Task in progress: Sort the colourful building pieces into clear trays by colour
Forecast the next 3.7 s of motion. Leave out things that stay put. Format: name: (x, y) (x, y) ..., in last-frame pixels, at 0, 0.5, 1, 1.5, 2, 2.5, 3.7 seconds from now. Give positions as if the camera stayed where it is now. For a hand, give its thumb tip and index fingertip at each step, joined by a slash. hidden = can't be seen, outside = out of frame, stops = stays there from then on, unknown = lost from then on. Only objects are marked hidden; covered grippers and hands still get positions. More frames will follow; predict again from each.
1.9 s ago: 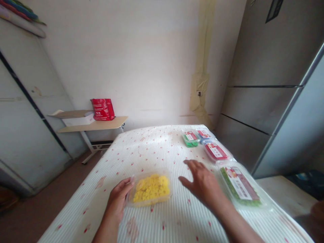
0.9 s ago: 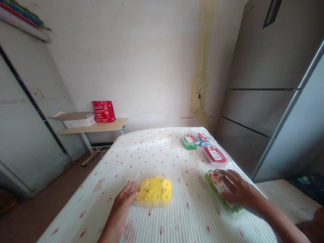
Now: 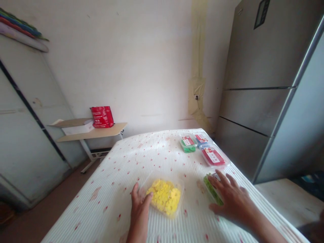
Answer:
clear plastic tray: (164, 196) (180, 190) (193, 177) (196, 175) stops
yellow flower-shaped building pieces: (165, 196) (180, 190) (193, 177) (196, 175) stops
clear box of olive-green pieces: (218, 189) (231, 195) (232, 193) (231, 194) (230, 194) (231, 193) hidden
left hand: (148, 191)/(137, 183) (167, 180)/(160, 171) (183, 166)/(178, 157) (186, 164)/(183, 154) (185, 163)/(182, 154) (185, 163)/(183, 154) (188, 164)/(182, 155)
right hand: (215, 202)/(208, 178) (228, 204)/(224, 182) (228, 203)/(226, 182) (226, 204)/(225, 182) (226, 203)/(224, 182) (225, 196)/(223, 178) (214, 203)/(207, 184)

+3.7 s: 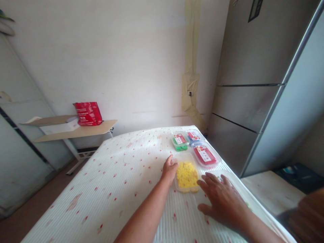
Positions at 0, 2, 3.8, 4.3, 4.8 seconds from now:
left hand: (179, 164)/(173, 154) (135, 195)/(133, 188) (142, 204)/(145, 201) (153, 208)/(155, 187) (194, 203)/(193, 178)
right hand: (204, 205)/(197, 185) outside unknown

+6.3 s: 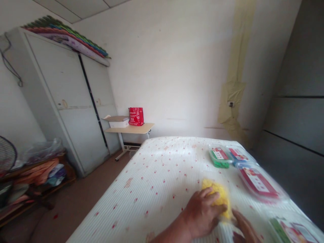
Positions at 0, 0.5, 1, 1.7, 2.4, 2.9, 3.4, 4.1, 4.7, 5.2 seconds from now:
clear plastic tray: (217, 199) (191, 199) (152, 198) (140, 199) (138, 199) (137, 199) (138, 200) (137, 200) stops
yellow flower-shaped building pieces: (217, 196) (191, 195) (153, 194) (141, 198) (138, 199) stops
clear box of olive-green pieces: (295, 232) (295, 232) (295, 232) (295, 232) (295, 232) (295, 232) (226, 221) (146, 158) (140, 157) (140, 157)
left hand: (223, 220)/(229, 208) (191, 220)/(199, 207) (142, 221)/(159, 204) (128, 190)/(130, 178) (130, 197)/(130, 180) (128, 195)/(129, 183) (128, 197)/(130, 182) (127, 195)/(129, 183) (131, 164)/(127, 161) (134, 163)/(130, 159)

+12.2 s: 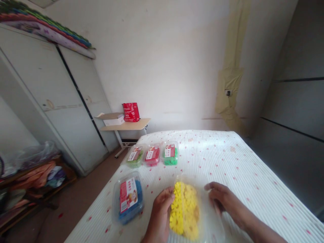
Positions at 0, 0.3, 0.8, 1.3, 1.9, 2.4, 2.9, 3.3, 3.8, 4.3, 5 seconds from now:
clear plastic tray: (185, 211) (175, 202) (192, 201) (195, 193) (193, 180) (193, 180) (200, 189) (190, 199) (194, 197) (195, 197) (197, 191)
yellow flower-shaped building pieces: (185, 210) (174, 199) (194, 208) (199, 210) (202, 216) stops
empty clear plastic tray lid: (209, 209) (216, 192) (219, 193) (220, 186) (222, 173) (223, 175) (217, 189) (232, 159) (212, 182) (197, 192) (198, 198)
left hand: (175, 195)/(178, 194) (173, 193)/(169, 200) (181, 190)/(183, 195) (186, 184)/(189, 192) (186, 184)/(191, 191) (179, 169)/(179, 169) (185, 178)/(182, 172) (169, 187)/(169, 180) (170, 187)/(171, 181) (174, 188)/(174, 179) (180, 192)/(182, 198)
right hand: (210, 193)/(206, 191) (220, 181)/(215, 177) (224, 180)/(222, 181) (228, 175)/(223, 173) (232, 172)/(229, 167) (235, 169)/(228, 165) (226, 174)/(219, 171) (244, 166)/(245, 166) (226, 181)/(217, 178) (208, 189)/(205, 187) (209, 189)/(211, 190)

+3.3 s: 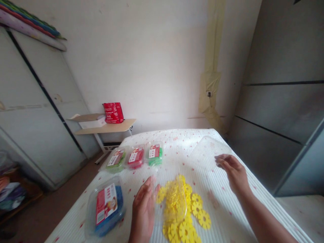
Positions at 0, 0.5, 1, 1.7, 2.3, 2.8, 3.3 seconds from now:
clear plastic tray: (171, 197) (175, 195) (177, 194) (178, 188) (184, 171) (186, 168) (181, 163)
empty clear plastic tray lid: (210, 154) (194, 177) (179, 189) (180, 195) (213, 151) (218, 153) (212, 153)
left hand: (150, 188)/(151, 181) (151, 188)/(154, 181) (155, 189)/(157, 180) (161, 191)/(163, 197) (180, 180)/(184, 174) (177, 170)/(178, 164) (177, 167)/(178, 162)
right hand: (219, 159)/(220, 159) (205, 175)/(198, 173) (188, 184)/(186, 183) (189, 185)/(191, 185) (226, 149)/(224, 151) (232, 149)/(232, 152) (219, 144)/(220, 141)

